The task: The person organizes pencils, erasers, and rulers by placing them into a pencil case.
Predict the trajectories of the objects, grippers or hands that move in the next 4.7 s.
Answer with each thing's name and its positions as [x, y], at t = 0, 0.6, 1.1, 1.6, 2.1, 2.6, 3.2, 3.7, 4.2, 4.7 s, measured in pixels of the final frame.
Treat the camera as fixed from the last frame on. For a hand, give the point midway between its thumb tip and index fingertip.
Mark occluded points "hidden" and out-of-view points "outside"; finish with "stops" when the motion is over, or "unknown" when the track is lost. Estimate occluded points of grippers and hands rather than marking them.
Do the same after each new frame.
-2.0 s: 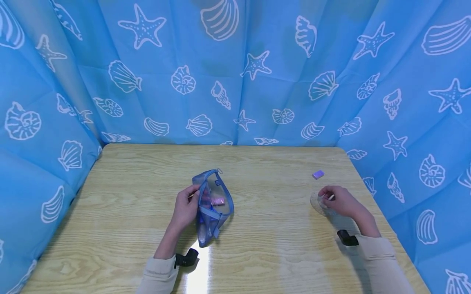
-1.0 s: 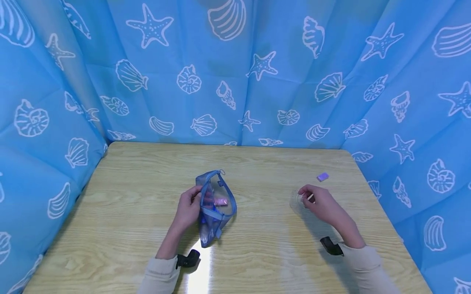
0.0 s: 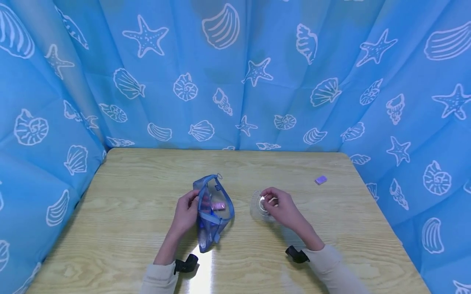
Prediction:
clear plastic protractor: [259, 206] [247, 202] [232, 200] [220, 200] [217, 200] [213, 199] [211, 202] [210, 205] hidden hidden
right hand: [264, 197] [249, 193] [238, 191] [230, 194] [225, 193] [221, 196] [218, 198] [217, 198] [231, 192] [267, 189]

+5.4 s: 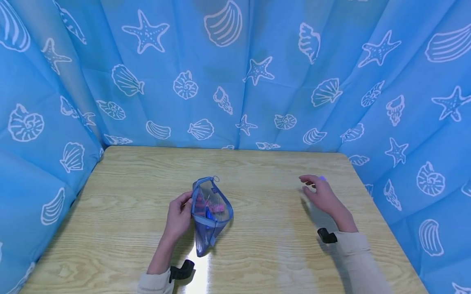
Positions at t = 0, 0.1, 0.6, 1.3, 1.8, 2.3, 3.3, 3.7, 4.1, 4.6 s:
purple eraser: [322, 179] [322, 179] [322, 179] [319, 180] [320, 181] [321, 181] [317, 182] [313, 182] [308, 181] [297, 185]
right hand: [303, 180] [312, 177] [325, 172] [322, 178] [319, 179] [320, 181] [317, 181] [312, 181] [307, 181] [297, 184]

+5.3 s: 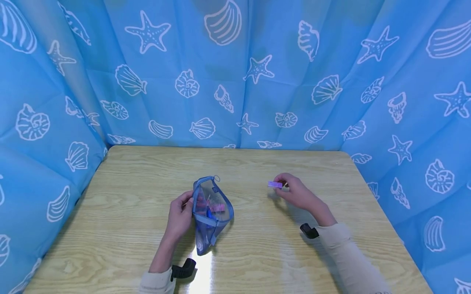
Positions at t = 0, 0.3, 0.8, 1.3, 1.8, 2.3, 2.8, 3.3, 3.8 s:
purple eraser: [275, 185] [262, 187] [242, 194] [226, 198] [219, 201] [217, 202] [212, 205] stops
right hand: [275, 186] [263, 188] [244, 195] [231, 198] [223, 202] [221, 201] [215, 204] [213, 205] [227, 201]

